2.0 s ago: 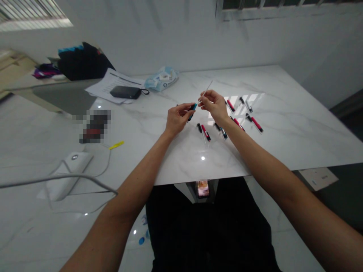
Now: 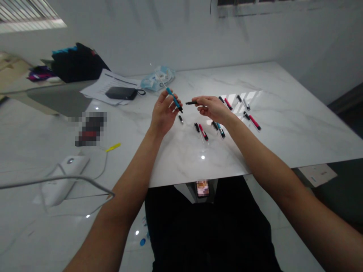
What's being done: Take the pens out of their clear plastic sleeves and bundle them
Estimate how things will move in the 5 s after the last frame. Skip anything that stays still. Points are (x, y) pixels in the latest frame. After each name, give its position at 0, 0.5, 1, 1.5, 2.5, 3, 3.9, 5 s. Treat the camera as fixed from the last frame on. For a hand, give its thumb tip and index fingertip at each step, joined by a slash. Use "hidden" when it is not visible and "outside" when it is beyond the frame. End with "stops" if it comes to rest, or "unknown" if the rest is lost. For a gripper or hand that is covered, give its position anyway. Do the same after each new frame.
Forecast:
teal pen barrel: (174, 100) (176, 113) (177, 114) (177, 116) (181, 115) stops
black pen grip section: (192, 103) (198, 97) (199, 97) (197, 101) (192, 109) (191, 112) stops
thin pen ink refill: (162, 82) (188, 103) (189, 105) (188, 109) hidden hidden hidden hidden
left hand: (174, 97)/(176, 95) (183, 107)/(182, 117) (184, 109)/(180, 120) (185, 110)/(181, 120) (189, 112)/(190, 114) (190, 114)/(190, 114) stops
right hand: (193, 101)/(194, 103) (202, 97)/(202, 95) (202, 97)/(201, 94) (201, 101)/(198, 98) (193, 110)/(193, 107) (190, 108)/(195, 113) stops

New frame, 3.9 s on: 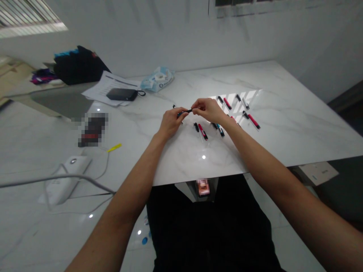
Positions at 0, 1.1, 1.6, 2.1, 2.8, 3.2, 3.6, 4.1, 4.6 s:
left hand: (189, 113)/(190, 113) (188, 114)/(189, 111) (188, 115)/(190, 111) (188, 115)/(189, 112) (188, 115)/(189, 112) (190, 115)/(191, 111) (188, 112)/(185, 107) (151, 91)/(168, 90) (152, 92)/(169, 91)

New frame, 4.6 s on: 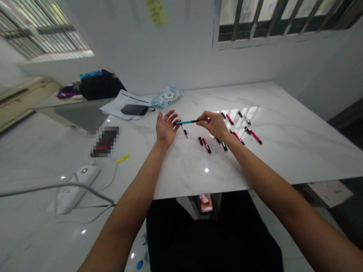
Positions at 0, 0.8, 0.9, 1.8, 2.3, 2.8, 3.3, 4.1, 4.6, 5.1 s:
teal pen barrel: (183, 123) (190, 120) (188, 122) (194, 129) (194, 129) (194, 129) (194, 129) (194, 131) (191, 128) (192, 126)
black pen grip section: (195, 121) (198, 119) (197, 120) (196, 118) (196, 118) (196, 118) (196, 118) (219, 99) (205, 118) (207, 120)
left hand: (163, 110)/(178, 108) (194, 122)/(191, 115) (199, 127)/(196, 120) (204, 135)/(194, 133) (206, 137)/(195, 134) (205, 136)/(195, 134) (206, 137)/(194, 134) (208, 137)/(195, 135) (202, 132)/(192, 131) (199, 120)/(199, 128)
right hand: (196, 123)/(197, 121) (198, 112)/(202, 122) (197, 112)/(202, 123) (195, 123)/(192, 110) (195, 125)/(192, 112) (195, 126)/(192, 111) (195, 125)/(193, 112) (211, 102)/(212, 94) (192, 119)/(194, 117) (192, 117)/(194, 117)

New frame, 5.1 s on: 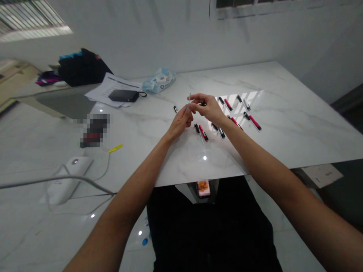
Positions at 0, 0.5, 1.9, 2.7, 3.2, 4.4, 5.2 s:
teal pen barrel: (186, 112) hidden hidden hidden (179, 108) (186, 112) (183, 113)
black pen grip section: (202, 104) hidden (210, 98) (202, 105) (202, 104) hidden (218, 93)
thin pen ink refill: (189, 100) (198, 94) (201, 98) (193, 110) (193, 113) (198, 100) (201, 100)
left hand: (193, 104)/(193, 114) (192, 105)/(193, 115) (192, 103)/(190, 107) (191, 103)/(188, 106) (190, 104)/(189, 106) (200, 109)/(197, 115) (193, 109)/(194, 112)
right hand: (185, 101)/(188, 102) (195, 85)/(196, 92) (199, 96)/(200, 98) (188, 105)/(191, 107) (187, 106)/(190, 106) (197, 88)/(201, 94) (209, 95)/(209, 97)

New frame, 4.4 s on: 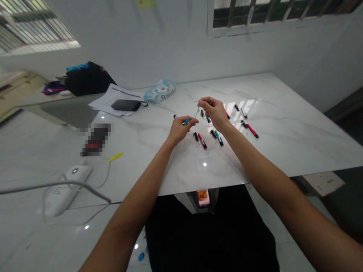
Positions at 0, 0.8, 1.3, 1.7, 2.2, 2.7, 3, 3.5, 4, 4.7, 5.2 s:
black pen grip section: hidden (217, 104) (216, 105) hidden hidden hidden (205, 113) (208, 108) (205, 113) (207, 108) (209, 105)
thin pen ink refill: (197, 110) (200, 110) (200, 111) (200, 111) (199, 112) (202, 105) (197, 109) (199, 105) (196, 108) (183, 106) (193, 114)
left hand: (199, 119)/(197, 124) (193, 119)/(194, 121) (193, 119)/(194, 121) (193, 119)/(194, 122) (195, 119)/(195, 121) (196, 116)/(196, 121) (196, 115)/(194, 124) (196, 115)/(194, 126) (197, 117)/(195, 125) (185, 106)/(189, 118) (189, 119)/(190, 126)
right hand: (197, 99)/(200, 105) (208, 106)/(208, 107) (207, 107)/(208, 108) (208, 107)/(208, 108) (202, 111)/(202, 112) (195, 106)/(199, 113) (190, 112)/(196, 118) (195, 104)/(199, 111) (189, 114)/(192, 117) (207, 104)/(203, 107) (206, 100)/(207, 97)

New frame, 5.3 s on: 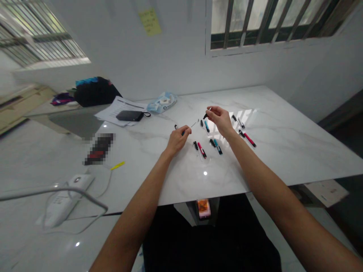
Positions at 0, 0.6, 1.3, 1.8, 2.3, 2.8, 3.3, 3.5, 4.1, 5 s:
black pen grip section: (206, 115) (198, 121) (193, 127) (194, 127) (195, 130) (193, 130) (194, 131) (194, 131) (193, 132) (193, 133)
left hand: (190, 129)/(190, 135) (191, 129)/(192, 135) (193, 131)/(194, 133) (193, 131)/(193, 134) (193, 131)/(194, 132) (194, 132)/(193, 133) (193, 135)/(192, 133) (194, 133)/(193, 133) (194, 134)/(193, 134) (189, 138)/(191, 132)
right hand: (205, 111)/(207, 109) (199, 118)/(201, 115) (193, 128)/(196, 123) (193, 126)/(195, 125) (193, 127)/(197, 131) (194, 129)/(196, 129) (194, 129)/(197, 133) (193, 127)/(199, 135) (194, 131)/(196, 132) (193, 132)/(196, 132)

